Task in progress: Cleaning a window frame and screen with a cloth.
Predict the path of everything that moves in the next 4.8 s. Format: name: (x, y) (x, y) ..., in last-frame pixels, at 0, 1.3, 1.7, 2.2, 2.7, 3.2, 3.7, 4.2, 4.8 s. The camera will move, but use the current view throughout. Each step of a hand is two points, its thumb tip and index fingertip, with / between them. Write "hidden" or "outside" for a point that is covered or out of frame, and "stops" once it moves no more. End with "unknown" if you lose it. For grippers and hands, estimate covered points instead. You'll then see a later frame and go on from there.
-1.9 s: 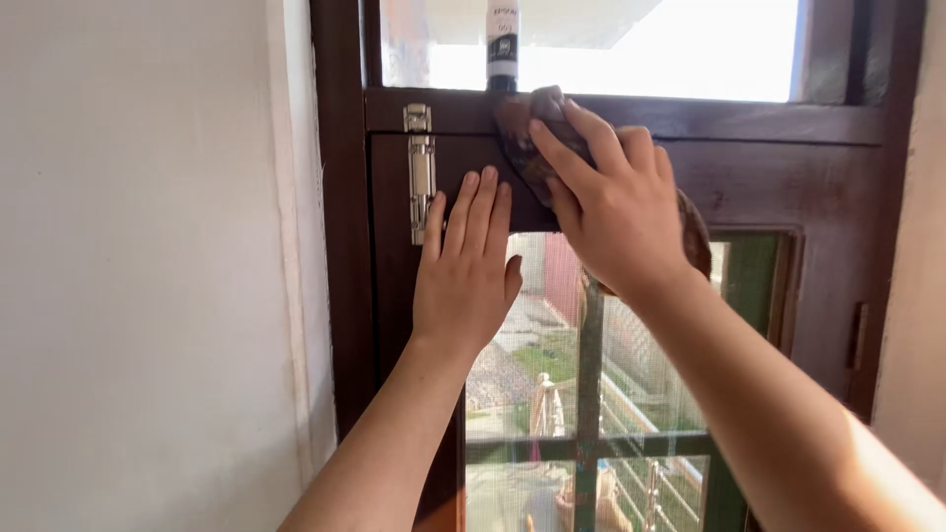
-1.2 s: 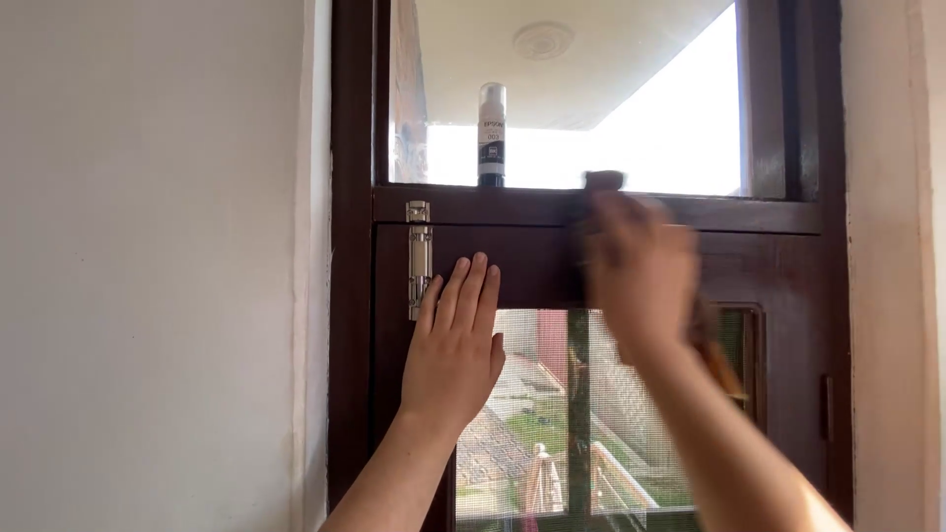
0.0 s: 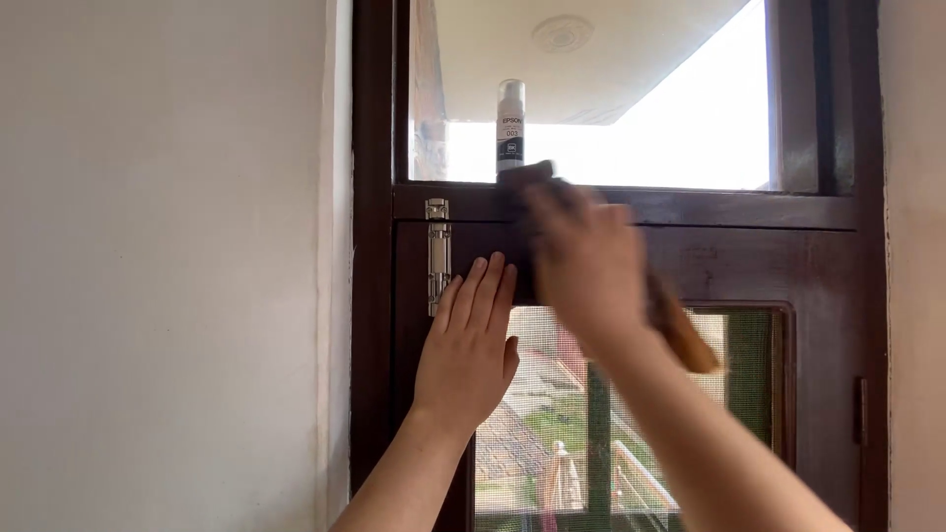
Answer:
brown cleaning cloth: (544, 219) (509, 225) (724, 223) (694, 222) (663, 213) (513, 182) (593, 187) (566, 206) (627, 205)
white and black ink bottle: (510, 130) (510, 130) (510, 130) (498, 139) (422, 125) (413, 167) (403, 174) (409, 175) (414, 164)
left hand: (514, 336)/(506, 271) (516, 347)/(504, 284) (517, 287)/(497, 260) (502, 176)/(461, 148) (438, 159)/(402, 144) (416, 214)/(398, 133) (419, 211)/(410, 159) (419, 211)/(414, 160) (425, 197)/(423, 143)
right hand: (545, 243)/(535, 190) (521, 253)/(498, 209) (714, 244)/(707, 198) (695, 246)/(692, 206) (661, 226)/(662, 187) (431, 161)/(431, 161) (554, 163)/(552, 174) (521, 172)/(523, 164) (594, 169)/(592, 166)

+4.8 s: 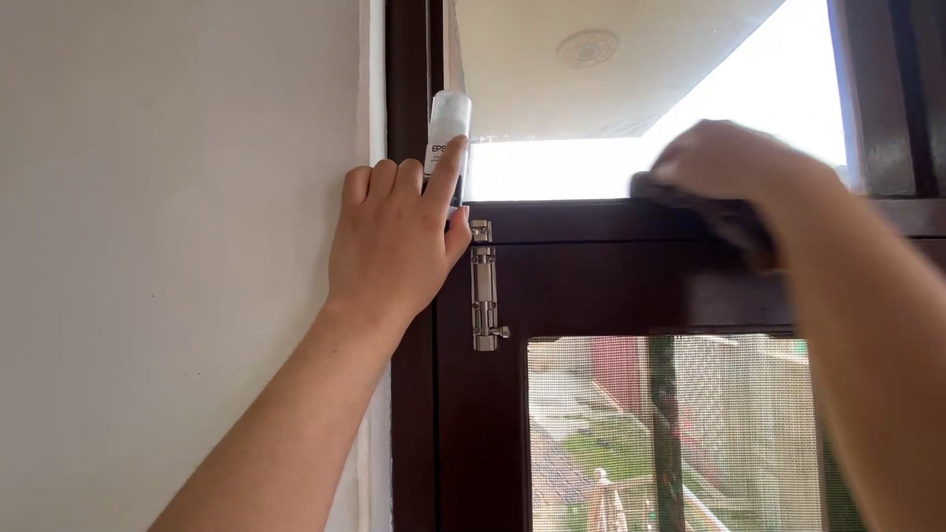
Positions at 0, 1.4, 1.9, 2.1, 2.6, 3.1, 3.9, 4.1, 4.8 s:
brown cleaning cloth: (709, 214) (637, 212) (680, 212) (875, 207) (587, 224) (666, 221) (661, 187) (533, 135) (439, 68)
white and black ink bottle: (445, 157) (434, 165) (428, 157) (430, 160) (442, 157) (441, 151) (418, 127) (393, 108) (381, 90)
left hand: (456, 211)/(452, 138) (448, 213)/(443, 147) (442, 209)/(437, 144) (439, 209)/(434, 145) (448, 209)/(443, 143) (441, 206)/(436, 137) (422, 189)/(415, 111) (402, 171)/(390, 89) (401, 149)/(388, 65)
right hand: (664, 171)/(658, 169) (579, 172)/(587, 172) (628, 172)/(627, 171) (821, 172)/(823, 170) (520, 180)/(538, 173) (592, 175)/(596, 167) (664, 152)/(658, 109) (536, 71)/(543, 32) (426, 42)/outside

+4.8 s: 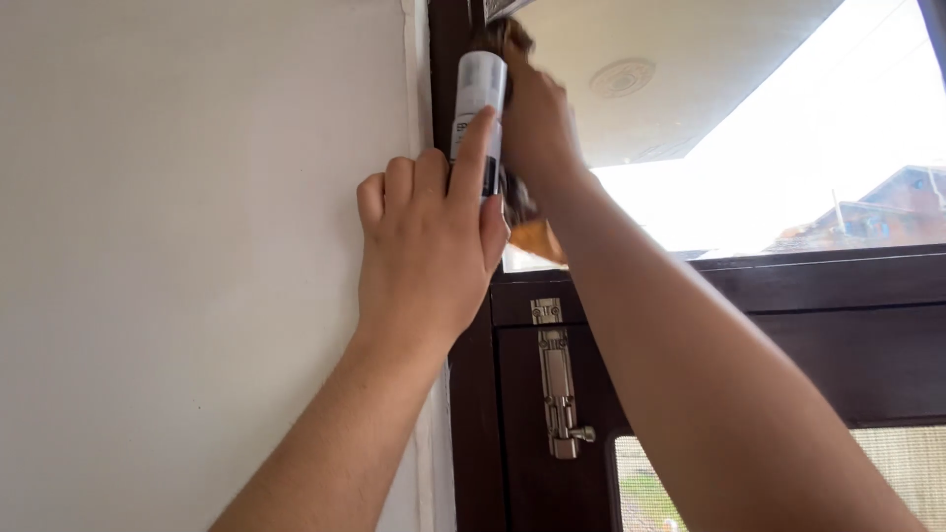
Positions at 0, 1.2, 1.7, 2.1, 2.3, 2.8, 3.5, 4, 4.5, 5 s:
brown cleaning cloth: (514, 118) (524, 72) (661, 282) outside outside (886, 279) outside outside outside outside
white and black ink bottle: (476, 133) (490, 112) (521, 140) (580, 179) (579, 195) (578, 195) (592, 185) (675, 204) stops
left hand: (489, 200)/(478, 109) (509, 200)/(492, 105) (512, 207)/(515, 118) (585, 228)/(554, 162) (590, 237)/(553, 174) (555, 253)/(541, 177) (583, 240)/(540, 234) (878, 167)/(846, 142) (900, 181)/(877, 173) outside/(910, 189)
right hand: (502, 93)/(503, 43) (498, 54)/outside (646, 267)/(590, 259) unknown

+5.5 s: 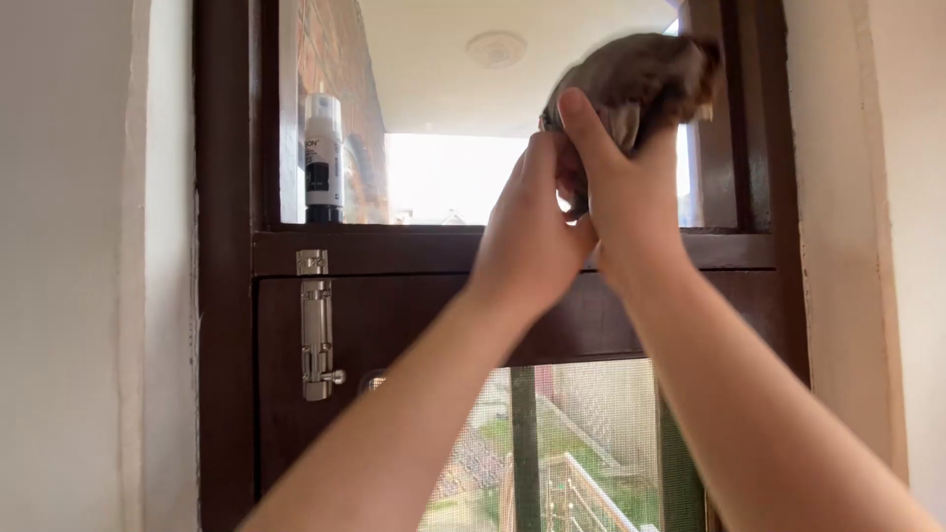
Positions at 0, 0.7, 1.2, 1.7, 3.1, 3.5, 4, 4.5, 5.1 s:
brown cleaning cloth: (628, 96) (356, 191) (607, 206) (591, 203) (608, 187) (628, 190) outside (672, 178) outside
left hand: (588, 187)/(553, 163) (338, 214)/(335, 173) (353, 210)/(340, 208) (406, 223)/(394, 227) (564, 209)/(539, 240) (557, 211)/(533, 241) (551, 221)/(533, 238) (553, 207)/(533, 232) (540, 234)/(519, 250)
right hand: (573, 108)/(611, 93) (358, 197)/(368, 191) (614, 214)/(609, 193) (597, 206)/(595, 191) (618, 190)/(616, 174) (640, 190)/(627, 176) outside (707, 173)/(664, 163) outside

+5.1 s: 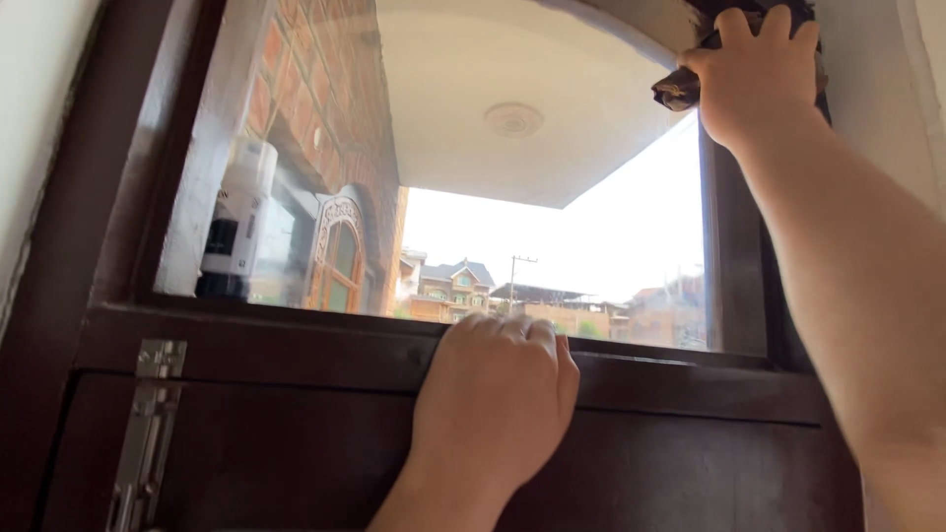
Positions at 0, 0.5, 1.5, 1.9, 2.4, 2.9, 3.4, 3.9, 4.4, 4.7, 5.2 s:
brown cleaning cloth: (717, 56) (754, 274) (689, 118) (651, 84) outside (616, 24) (439, 6) (586, 90) (338, 111) (365, 207) (649, 231)
white and black ink bottle: (236, 219) (236, 219) (236, 219) (236, 219) (236, 219) (236, 219) (203, 163) (174, 114) (137, 37) (136, 46) (240, 153)
left hand: (566, 348)/(535, 366) (596, 306)/(561, 336) (538, 312)/(501, 322) (466, 303)/(402, 326) (422, 332)/(374, 336) (401, 264)/(384, 234) (217, 166)/(237, 58) (238, 178)/(158, 17) (217, 98)/outside (223, 120)/outside (264, 192)/(223, 25)
right hand: (731, 86)/(697, 61) (811, 263)/(735, 245) (708, 132)/(685, 107) (644, 114)/(670, 63) outside (589, 63)/(623, 1) (431, 59)/outside (570, 147)/(581, 100) (359, 161)/(334, 105) (407, 231)/(337, 205) (656, 258)/(656, 196)

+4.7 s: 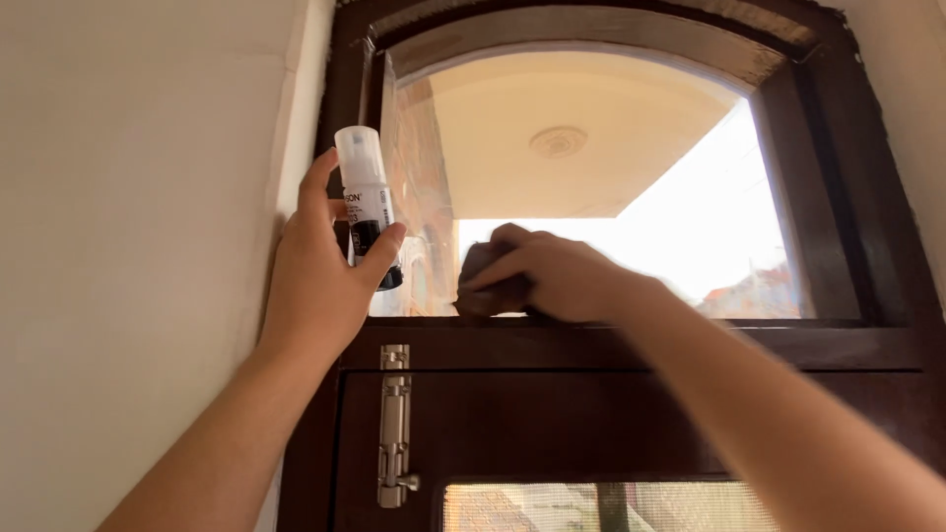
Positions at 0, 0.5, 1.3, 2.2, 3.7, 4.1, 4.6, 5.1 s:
brown cleaning cloth: (495, 281) (747, 264) (755, 276) (690, 371) (898, 434) outside outside outside
white and black ink bottle: (370, 207) (416, 257) (417, 260) (480, 306) stops
left hand: (407, 238)/(335, 159) (424, 281)/(395, 172) (398, 302)/(392, 235) (541, 490)/(534, 411) outside/(602, 507) outside outside outside
right hand: (531, 295)/(474, 282) (760, 288)/(747, 230) (774, 298)/(772, 243) (681, 407)/(683, 348) (932, 497)/(880, 397) outside outside outside

